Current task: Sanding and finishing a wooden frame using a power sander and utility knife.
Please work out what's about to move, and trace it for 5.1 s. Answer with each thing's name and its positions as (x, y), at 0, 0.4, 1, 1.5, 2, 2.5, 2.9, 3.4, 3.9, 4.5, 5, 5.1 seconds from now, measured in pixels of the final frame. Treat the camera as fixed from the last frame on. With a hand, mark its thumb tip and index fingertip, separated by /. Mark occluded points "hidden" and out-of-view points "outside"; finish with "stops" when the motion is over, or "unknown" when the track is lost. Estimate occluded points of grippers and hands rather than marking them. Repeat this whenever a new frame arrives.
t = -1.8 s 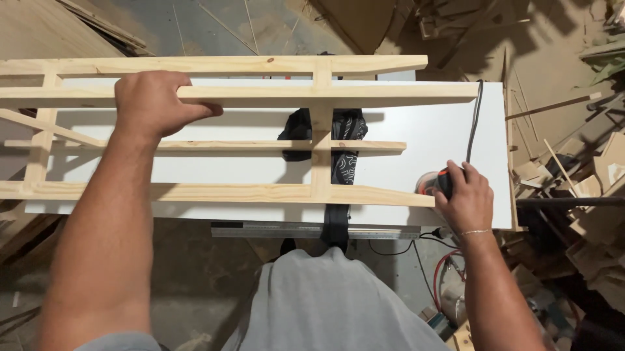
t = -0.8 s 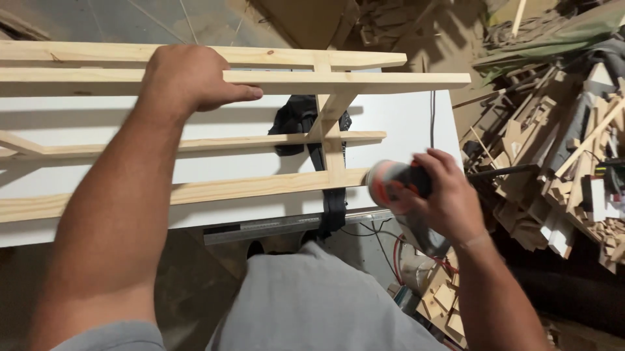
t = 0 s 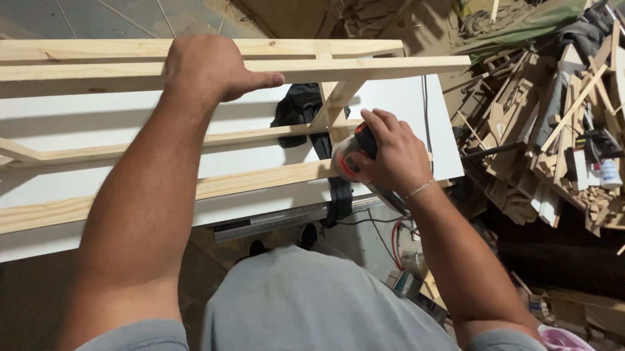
orange and black orbital sander: (356, 152) (349, 136) (345, 148) (379, 161) (346, 164) (344, 161) (345, 157) (345, 149) (352, 144) (346, 132) stops
left hand: (288, 78)/(222, 92) (286, 79)/(221, 92) (287, 80)/(221, 92) (286, 77)/(222, 86) (286, 76)/(220, 85) (287, 74)/(219, 83) (286, 74)/(221, 79) (284, 73)/(218, 79) (283, 71)/(219, 78) (282, 67)/(216, 78) (282, 64)/(215, 72) (280, 62)/(214, 69)
right hand: (354, 159)/(364, 111) (347, 141)/(357, 95) (344, 156)/(350, 114) (375, 170)/(382, 126) (351, 180)/(341, 131) (345, 173)/(339, 128) (349, 168)/(342, 120) (347, 159)/(348, 114) (351, 153)/(357, 107) (348, 140)/(356, 88) (348, 139)/(346, 95) (350, 140)/(349, 97)

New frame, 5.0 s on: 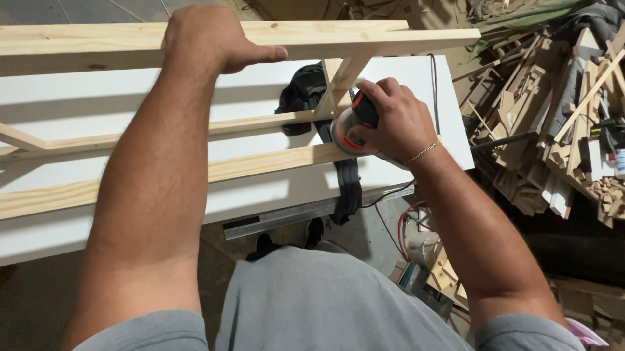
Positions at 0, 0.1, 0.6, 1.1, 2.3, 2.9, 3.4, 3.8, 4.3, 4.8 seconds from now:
pine wooden frame: (218, 127) (217, 126) (217, 126) (218, 123) (216, 122) (215, 121) (215, 121) (216, 121) (215, 118) (218, 114)
orange and black orbital sander: (354, 123) (358, 123) (386, 142) (384, 144) (380, 137) (378, 138) (366, 139) (359, 142) (351, 109) (341, 90)
left hand: (293, 54)/(224, 64) (291, 52)/(223, 61) (291, 54)/(224, 66) (291, 52)/(222, 65) (290, 52)/(220, 62) (289, 50)/(220, 63) (289, 52)/(222, 62) (287, 49)/(222, 53) (283, 29)/(218, 45) (280, 4)/(225, 49)
right hand: (361, 131)/(359, 86) (363, 133)/(362, 87) (385, 155)/(389, 105) (383, 155)/(385, 105) (382, 148)/(381, 100) (378, 149)/(378, 102) (370, 152)/(364, 103) (366, 153)/(358, 106) (352, 119)/(361, 66) (345, 97)/(347, 48)

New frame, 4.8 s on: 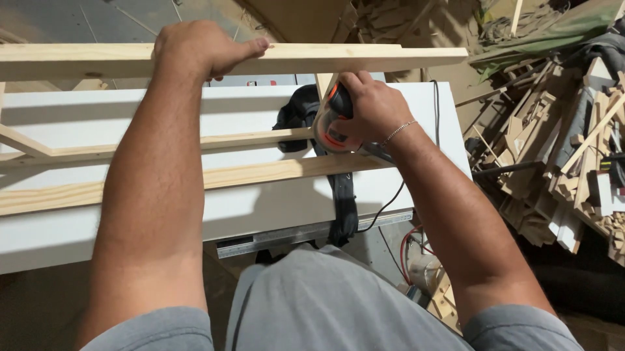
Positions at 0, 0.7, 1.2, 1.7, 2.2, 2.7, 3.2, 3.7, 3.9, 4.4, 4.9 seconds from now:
orange and black orbital sander: (335, 120) (337, 114) (335, 113) (335, 114) (334, 114) (334, 114) (337, 126) (338, 128) (337, 131) stops
left hand: (275, 41)/(221, 81) (268, 32)/(227, 53) (268, 32)/(230, 54) (266, 32)/(229, 55) (267, 32)/(229, 56) (270, 42)/(226, 63) (272, 60)/(219, 73) (272, 65)/(220, 79) stops
right hand: (338, 128)/(342, 81) (339, 118)/(339, 77) (340, 119)/(336, 79) (339, 121)/(338, 81) (342, 120)/(338, 85) (339, 123)/(337, 83) (341, 137)/(340, 93) (343, 141)/(343, 96) (342, 140)/(340, 99) (338, 141)/(337, 99) (337, 142)/(337, 101)

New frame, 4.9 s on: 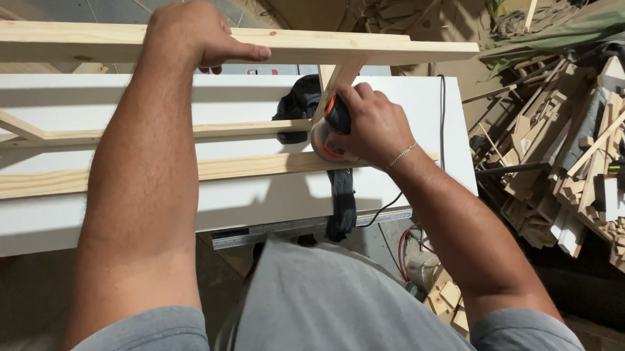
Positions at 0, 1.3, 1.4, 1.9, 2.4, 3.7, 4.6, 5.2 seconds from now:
orange and black orbital sander: (334, 128) (345, 129) (345, 130) (350, 125) (349, 121) (350, 129) (351, 153) (358, 158)
left hand: (271, 56)/(218, 68) (269, 60)/(216, 71) (270, 60)/(218, 71) (270, 58)/(215, 70) (271, 58)/(218, 69) (271, 54)/(217, 63) (275, 49)/(220, 52) (276, 53)/(221, 50)
right hand: (337, 137)/(339, 95) (350, 140)/(354, 99) (349, 139)/(353, 99) (352, 136)/(359, 92) (352, 131)/(358, 87) (354, 138)/(354, 95) (354, 168)/(348, 123) (359, 174)/(357, 130)

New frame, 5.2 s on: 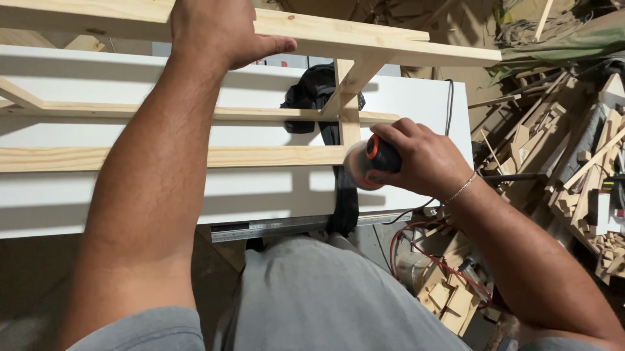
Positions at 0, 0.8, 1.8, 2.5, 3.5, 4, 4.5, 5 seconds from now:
orange and black orbital sander: (372, 161) (369, 159) (358, 147) (356, 100) (361, 115) stops
left hand: (297, 46)/(239, 38) (299, 43)/(242, 40) (299, 44)/(247, 38) (297, 36)/(241, 36) (295, 35)/(245, 20) stops
right hand: (372, 177)/(373, 132) (370, 174)/(370, 129) (361, 164)/(363, 117) (360, 115)/(364, 60) (364, 133)/(368, 85) (364, 133)/(368, 87) (365, 135)/(372, 87) (361, 135)/(368, 90)

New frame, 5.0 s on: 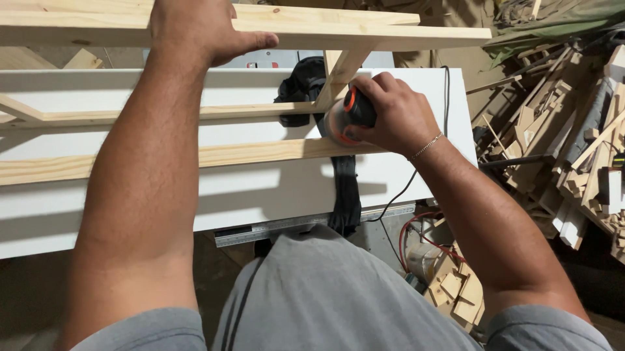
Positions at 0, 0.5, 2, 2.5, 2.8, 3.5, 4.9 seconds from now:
pine wooden frame: (211, 111) (211, 112) (213, 111) (213, 108) (213, 110) (213, 109) (259, 105)
orange and black orbital sander: (352, 115) (341, 117) (387, 144) (352, 134) (345, 105) (362, 139) (475, 170)
left hand: (279, 41)/(229, 27) (279, 42)/(228, 43) (279, 43)/(227, 43) (279, 41)/(227, 44) (279, 40)/(228, 32) (279, 37)/(230, 21) (261, 91)/(216, 77)
right hand: (353, 132)/(356, 87) (342, 135)/(348, 85) (387, 163)/(391, 113) (355, 151)/(356, 104) (349, 122)/(350, 71) (364, 155)/(363, 108) (473, 175)/(495, 153)

